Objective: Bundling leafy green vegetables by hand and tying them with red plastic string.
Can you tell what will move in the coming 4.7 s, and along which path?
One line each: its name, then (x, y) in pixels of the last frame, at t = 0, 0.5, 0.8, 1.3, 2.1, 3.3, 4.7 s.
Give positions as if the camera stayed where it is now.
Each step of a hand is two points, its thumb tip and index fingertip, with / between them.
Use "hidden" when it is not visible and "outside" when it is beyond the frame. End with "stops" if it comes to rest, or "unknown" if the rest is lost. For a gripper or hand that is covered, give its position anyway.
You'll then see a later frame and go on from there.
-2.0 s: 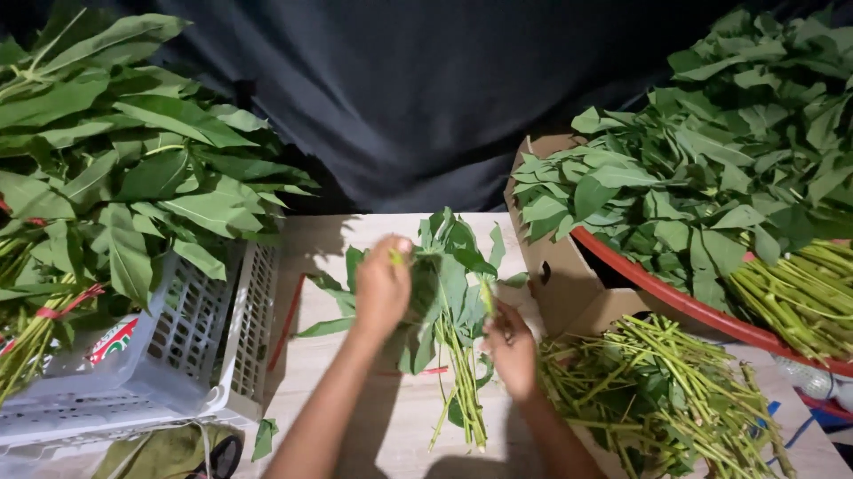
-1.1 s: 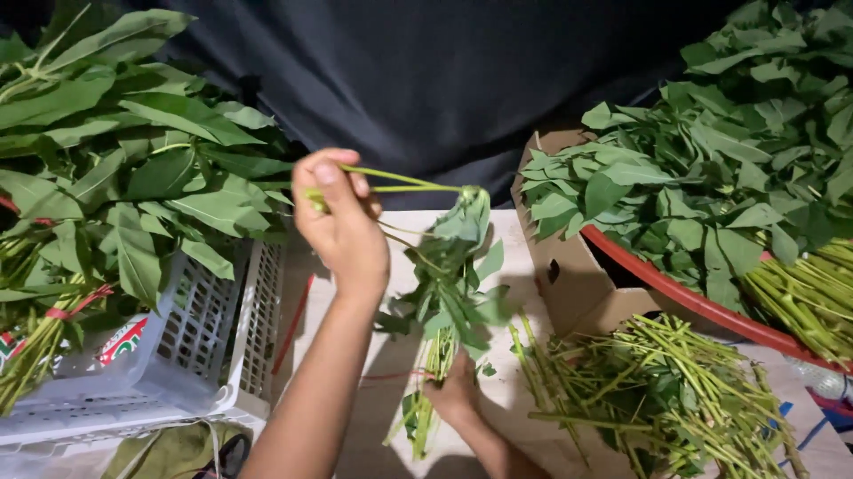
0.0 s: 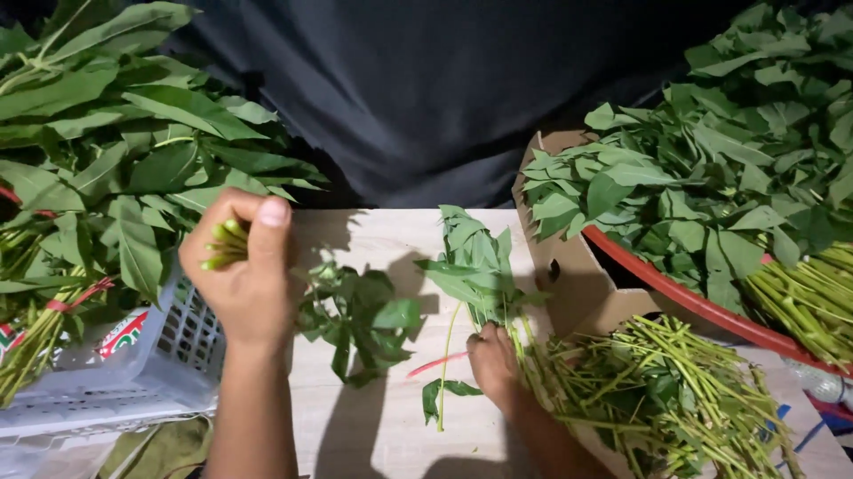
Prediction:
bunch of leafy greens: (333, 303) (258, 385) (253, 394) (292, 395) (381, 375) (355, 411) (345, 374)
loose leafy stalks: (490, 299) (482, 291) (482, 291) (495, 299) (464, 306) (475, 286) (472, 283)
thin red plastic string: (437, 362) (402, 351) (381, 345) (381, 345) (381, 345) (381, 345) hidden
left hand: (275, 202)/(278, 242) (255, 284)/(253, 317) (238, 302)/(232, 336) (302, 291)/(297, 321) (439, 271)/(449, 249) (394, 284)/(402, 309) (460, 327)/(480, 300)
right hand: (487, 355)/(475, 348) (409, 338)/(404, 343) (439, 348)/(441, 347) (512, 257)/(508, 250) (445, 283)/(437, 266) (536, 321)/(529, 320) (482, 307)/(475, 297)

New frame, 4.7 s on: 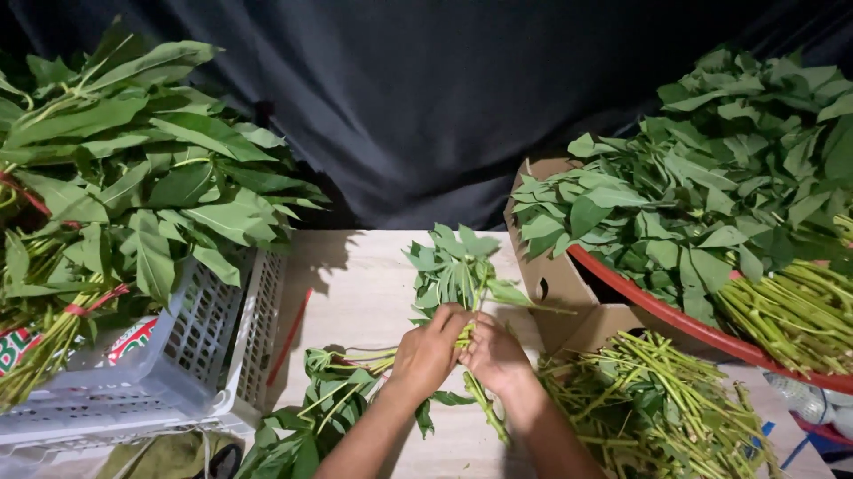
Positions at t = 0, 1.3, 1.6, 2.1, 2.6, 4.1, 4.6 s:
bunch of leafy greens: (340, 386) (338, 363) (341, 367) (331, 349) (328, 337) (348, 316) (380, 320)
loose leafy stalks: (464, 299) (460, 297) (461, 299) (460, 309) (455, 315) (457, 308) (467, 335)
left hand: (452, 341)/(471, 314) (444, 323)/(461, 299) (463, 333)/(449, 332) (431, 300)/(452, 269) (422, 279)/(434, 265) (453, 269)/(441, 275) (421, 241)/(414, 253)
right hand: (474, 323)/(467, 313) (466, 344)/(475, 342) (462, 343)/(467, 339) (470, 343)/(467, 340) (471, 354)/(463, 344) (453, 283)/(453, 276) (493, 323)/(498, 323)

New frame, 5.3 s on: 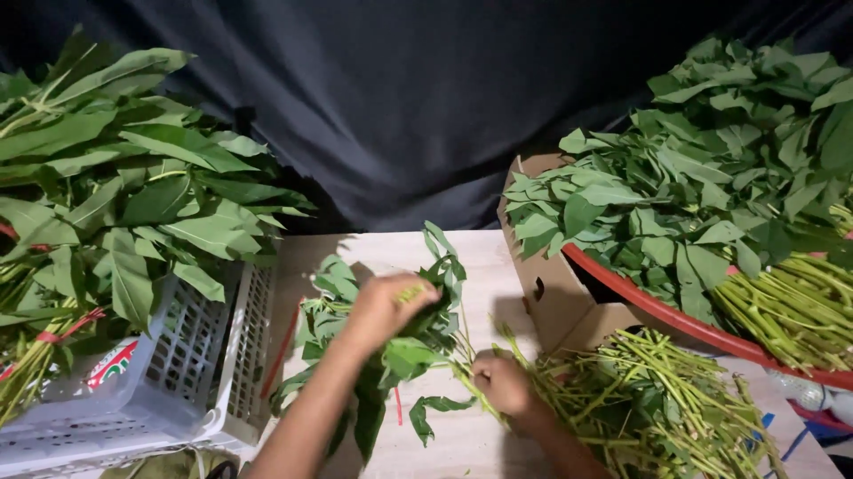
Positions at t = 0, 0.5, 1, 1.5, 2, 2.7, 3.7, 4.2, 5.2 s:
bunch of leafy greens: (360, 333) (349, 343) (344, 344) (346, 354) (349, 354) (341, 349) (343, 353) (344, 348) (375, 284)
loose leafy stalks: (460, 339) (465, 325) (470, 328) (484, 312) (480, 304) (463, 305) (482, 315) (478, 317) hidden
left hand: (437, 298)/(439, 295) (456, 340)/(469, 338) (468, 354)/(456, 342) (468, 348)/(473, 343) (432, 346)/(463, 332) (453, 358)/(471, 301) (440, 355)/(468, 348) (451, 319)/(460, 296) (324, 173)/(331, 184)
right hand: (480, 376)/(480, 386) (486, 345)/(492, 335) (493, 348)/(478, 359) (483, 317)/(478, 323) (472, 315)/(468, 305) (488, 326)/(470, 321) (480, 319)/(472, 306) (472, 320)/(465, 310) (510, 357)/(512, 336)

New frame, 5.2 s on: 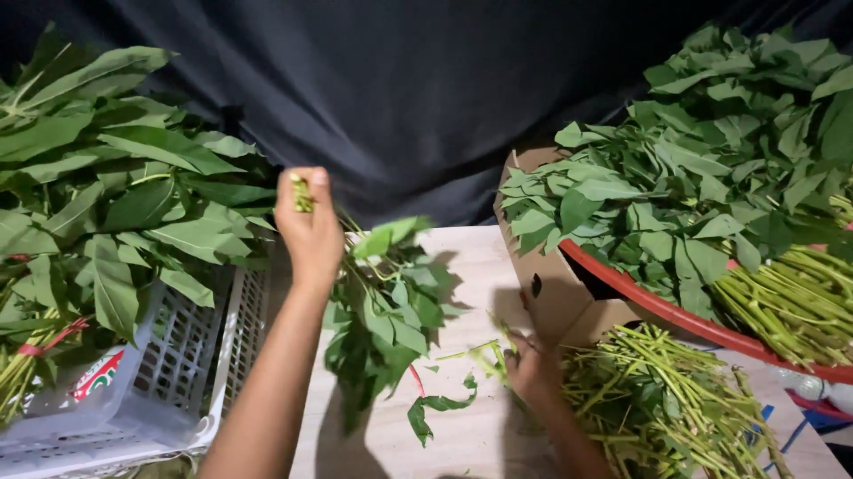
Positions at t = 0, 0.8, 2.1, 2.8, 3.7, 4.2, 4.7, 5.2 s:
bunch of leafy greens: (371, 286) (316, 263) (422, 289) (459, 262) (376, 302) (384, 301) (386, 302) (391, 307)
torn green leaf: (429, 407) (426, 399) (513, 359) stops
left hand: (316, 174)/(323, 185) (196, 145)/(208, 159) (463, 358)/(444, 366) (365, 353)/(387, 326) (411, 303)/(429, 293) (399, 289)/(413, 313) (407, 289)/(428, 324) (422, 298)/(437, 322)
right hand: (510, 354)/(511, 333) (441, 395)/(444, 395) (434, 293)/(406, 316) (423, 311)/(430, 323) (425, 359)/(437, 384) (429, 362)/(417, 373) (443, 345)/(442, 324) (438, 343)/(434, 336)

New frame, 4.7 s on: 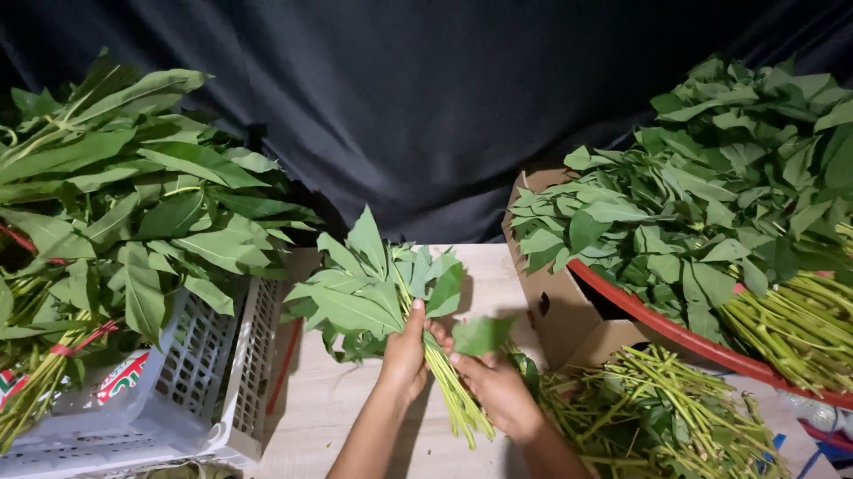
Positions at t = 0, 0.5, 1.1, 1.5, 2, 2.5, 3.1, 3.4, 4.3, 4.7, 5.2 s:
bunch of leafy greens: (397, 313) (401, 319) (401, 318) (416, 332) (425, 325) (417, 324) (420, 326) (451, 291) (445, 329) (419, 343) (428, 351)
left hand: (418, 301)/(438, 336) (432, 311)/(446, 335) (442, 317)/(444, 327) (459, 340)/(458, 355) (455, 328)/(456, 349) (436, 317)/(449, 332) (401, 303)/(401, 309) (334, 338)/(344, 337) (351, 293)/(373, 290) (410, 302)/(413, 327) (396, 308)/(390, 338)
right hand: (452, 357)/(451, 336) (446, 356)/(442, 348) (434, 378)/(439, 347) (456, 348)/(459, 370) (464, 351)/(478, 388) (453, 371)/(453, 349) (461, 344)/(461, 362) (499, 317)/(487, 333) (467, 347)/(459, 362) (471, 341)/(434, 372) (440, 377)/(452, 389)

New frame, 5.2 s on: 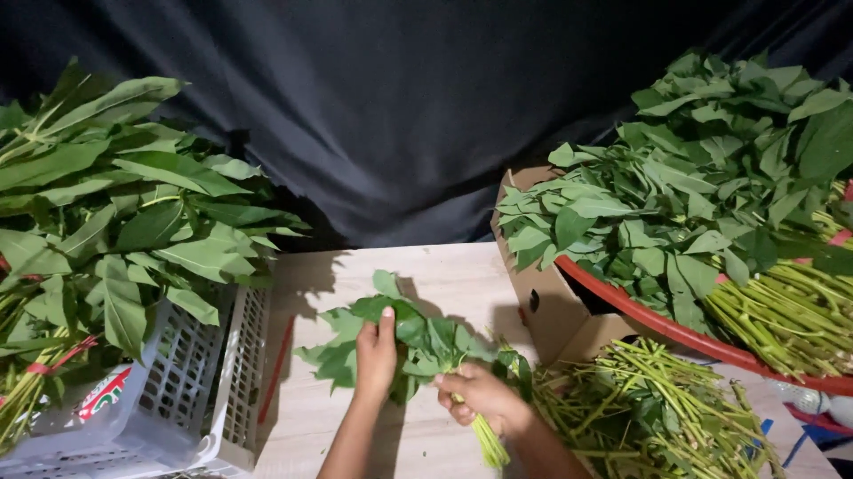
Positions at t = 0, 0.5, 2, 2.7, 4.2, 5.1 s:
bunch of leafy greens: (420, 353) (427, 338) (409, 341) (410, 336) (413, 350) (427, 338)
left hand: (387, 311)/(381, 341) (464, 379)/(444, 377) (408, 326)/(391, 357) (413, 339)/(419, 365) (438, 339)/(437, 344) (459, 326)/(447, 340)
right hand: (432, 379)/(445, 390) (436, 374)/(458, 385) (448, 352)/(437, 379) (431, 375)/(436, 361) (436, 380)/(460, 400) (447, 377)/(447, 379)

